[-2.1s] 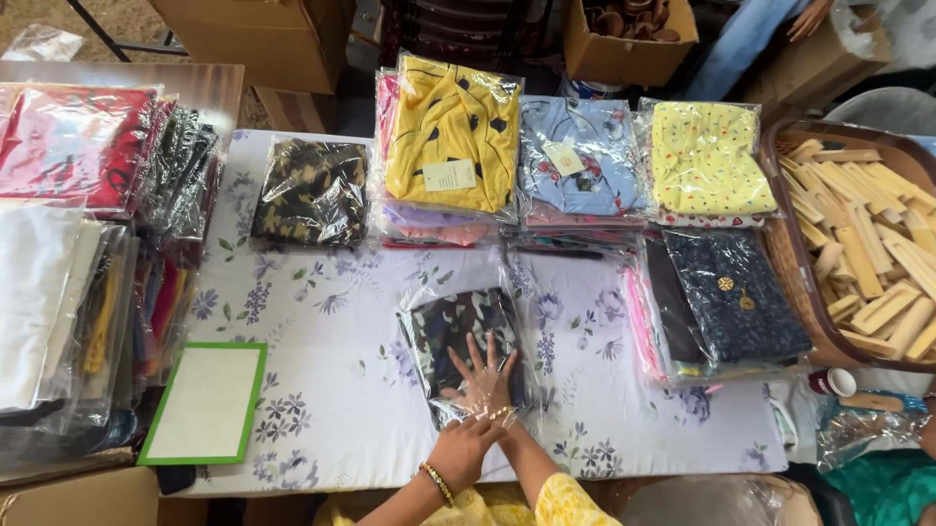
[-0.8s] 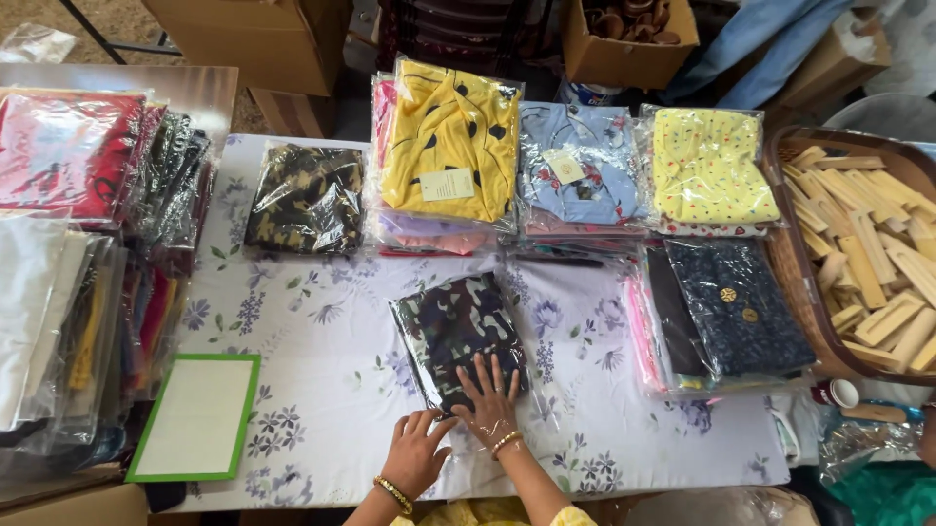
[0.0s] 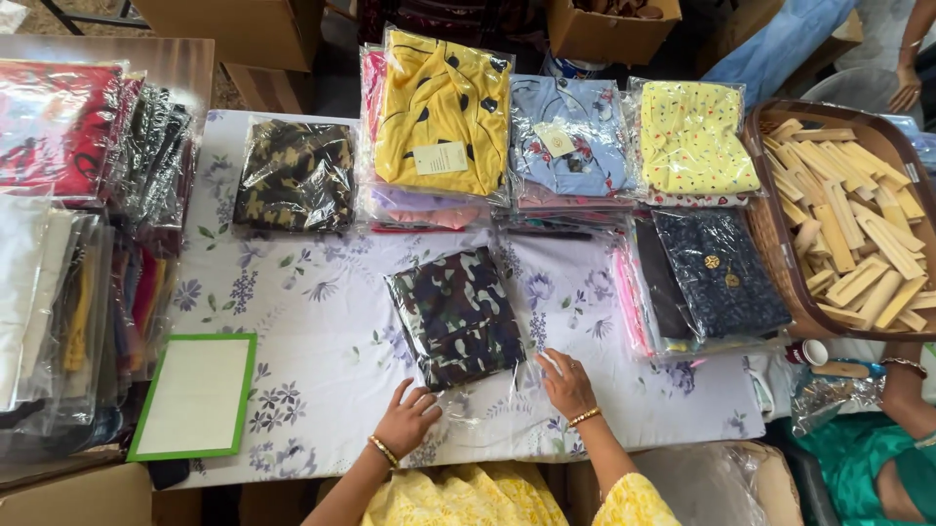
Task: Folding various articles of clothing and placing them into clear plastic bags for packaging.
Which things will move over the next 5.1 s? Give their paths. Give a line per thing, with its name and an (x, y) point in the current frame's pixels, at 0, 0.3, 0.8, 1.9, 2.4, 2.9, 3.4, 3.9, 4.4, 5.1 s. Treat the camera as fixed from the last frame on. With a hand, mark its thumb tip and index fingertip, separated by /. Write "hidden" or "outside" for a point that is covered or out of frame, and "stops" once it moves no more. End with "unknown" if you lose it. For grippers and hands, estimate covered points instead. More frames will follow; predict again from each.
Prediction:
camouflage garment in clear plastic bag: (458, 319) (446, 322) (447, 324) (445, 317) (447, 309) (453, 327) (438, 342) (433, 349) (461, 346) (599, 192)
left hand: (426, 422)/(437, 411) (380, 410)/(394, 396) (386, 375)/(389, 371) (420, 384)/(446, 355) (414, 364)/(398, 323) (404, 380)/(391, 380) (436, 390)/(435, 395) (409, 388)/(409, 391) (430, 387)/(418, 375) (547, 232)/(537, 226)
right hand: (545, 380)/(538, 356) (508, 409)/(496, 392) (502, 380)/(503, 383) (463, 394)/(468, 362) (484, 355)/(485, 330) (491, 374)/(490, 373) (479, 388)/(476, 390) (489, 344)/(486, 344) (521, 360)/(524, 349) (666, 228)/(675, 221)

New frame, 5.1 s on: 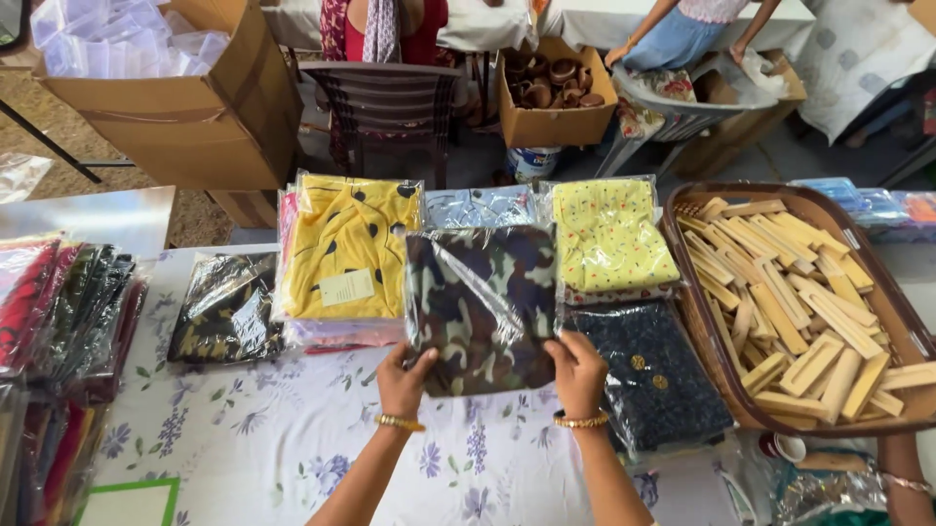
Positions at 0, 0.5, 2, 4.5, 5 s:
camouflage garment in clear plastic bag: (481, 310) (317, 334) (219, 294) (211, 297) (211, 297)
left hand: (433, 355)/(427, 347) (266, 391)/(249, 384) (184, 339)/(150, 328) outside outside
right hand: (549, 343)/(559, 334) (383, 364)/(391, 356) (332, 441)/(344, 402) unknown

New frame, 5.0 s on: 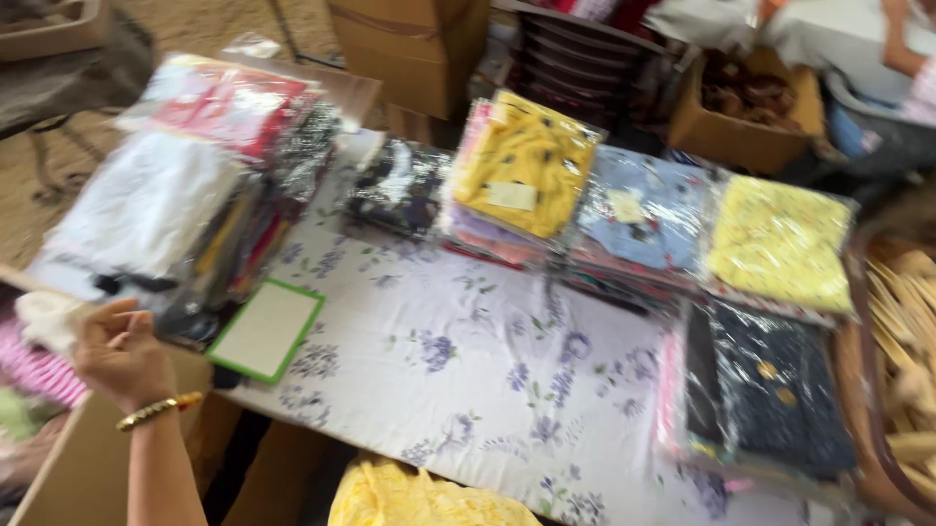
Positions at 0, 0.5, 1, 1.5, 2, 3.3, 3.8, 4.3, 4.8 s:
pink floral pants: hidden outside (11, 401) (214, 353) (407, 306) (448, 318) (438, 314) stops
left hand: (137, 322)/(144, 321) outside outside unknown

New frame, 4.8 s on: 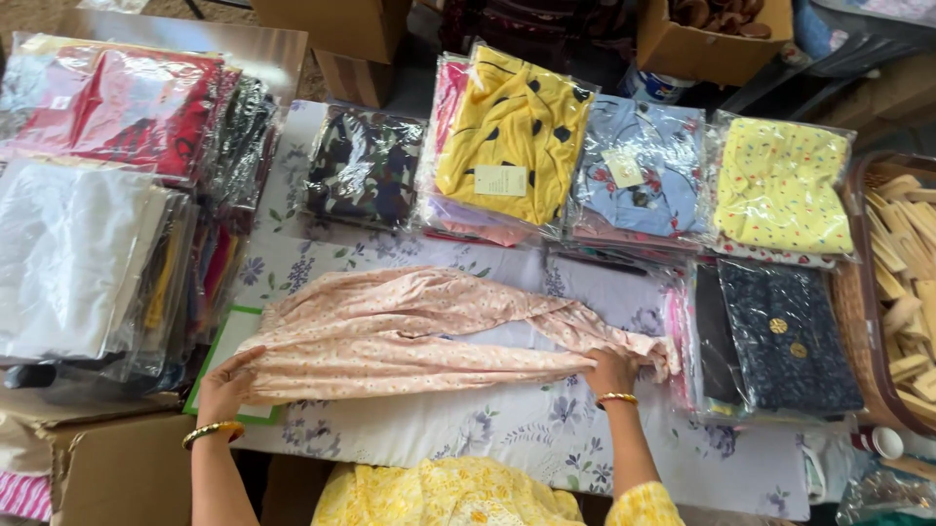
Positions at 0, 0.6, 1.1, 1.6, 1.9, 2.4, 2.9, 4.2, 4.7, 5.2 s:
pink floral pants: (431, 336) (424, 342) (439, 336) (469, 350) (513, 377) (451, 357) (452, 352) (407, 321) stops
left hand: (255, 373)/(259, 350) (285, 374)/(275, 363) (296, 371)/(297, 343) (287, 377)/(289, 344) (335, 403)/(338, 367) (295, 334)/(272, 306) (315, 347)/(311, 347) (201, 319)/(199, 305) (206, 321)/(199, 314) (218, 326)/(211, 322)
right hand: (589, 368)/(587, 353) (499, 367)/(499, 349) (404, 336)/(402, 319) (484, 346)/(487, 342) (550, 359)/(552, 355) (539, 328)/(542, 305) (592, 389)/(600, 376) (615, 338)/(647, 329) (651, 277)/(655, 283) (599, 303)/(631, 301)

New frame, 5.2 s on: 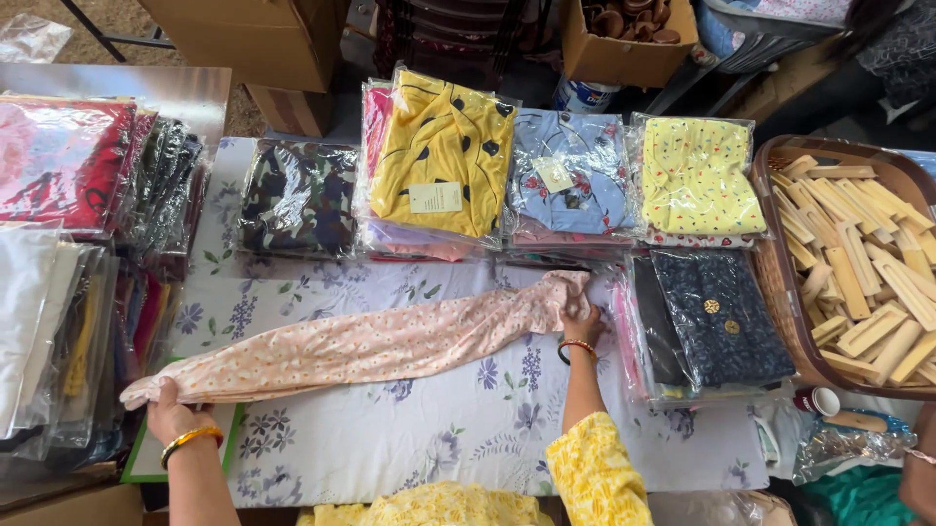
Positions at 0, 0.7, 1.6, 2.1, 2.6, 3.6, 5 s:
pink floral pants: (373, 345) (349, 370) (386, 383) (372, 380) (372, 382) (267, 376) (267, 376)
bagged yellow polka-dot garment: (442, 155) (442, 155) (442, 155) (442, 155) (442, 155) (447, 332) (395, 410)
bagged blue floral garment: (569, 172) (569, 172) (569, 172) (569, 172) (569, 172) (564, 318) (493, 385)
left hand: (165, 377)/(157, 373) (87, 347)/(92, 338) (211, 339)/(189, 337) (407, 425)/(409, 411) (388, 429)/(390, 426) (406, 377)/(385, 361) (351, 402)/(332, 383)
right hand: (561, 309)/(590, 304) (640, 330)/(655, 327) (591, 361)/(605, 350) (589, 363)/(598, 361) (601, 390)/(609, 388) (567, 368)/(582, 363) (548, 382)/(552, 372)

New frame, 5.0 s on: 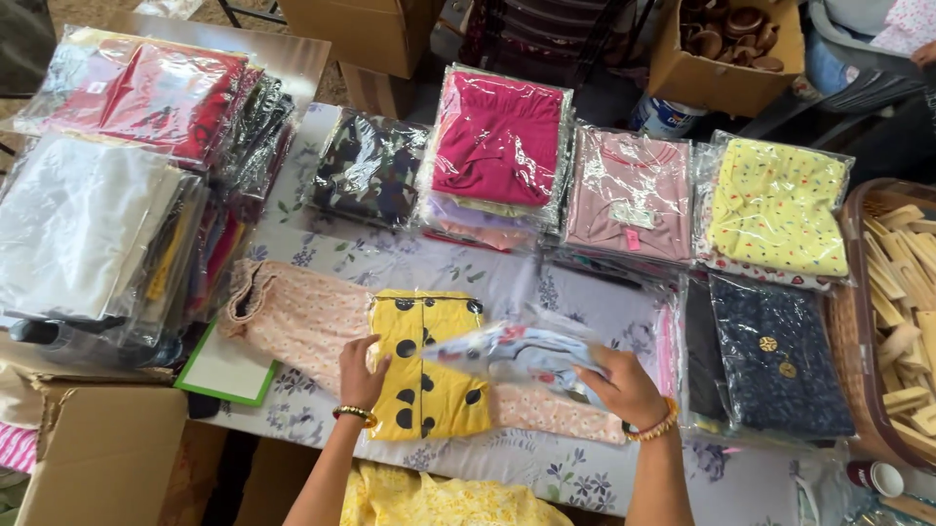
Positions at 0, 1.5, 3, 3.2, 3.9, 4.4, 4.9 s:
bagged yellow polka-dot garment: (429, 365) (420, 423) (427, 290) (428, 287) (437, 286) (460, 287) hidden
bagged blue floral garment: (526, 355) (425, 349) (423, 369) (425, 366) (438, 363) (444, 365) (437, 340)
left hand: (388, 357)/(373, 336) (383, 289)/(365, 287) (386, 287)/(392, 286) (386, 289)/(393, 284) (401, 295)/(396, 292) (438, 304)/(433, 274) (397, 298)/(379, 291)
right hand: (581, 371)/(586, 363) (480, 302)/(489, 302) (478, 308)/(481, 291) (484, 309)/(485, 288) (495, 298)/(494, 299) (481, 305)/(484, 293) (493, 395)/(511, 390)

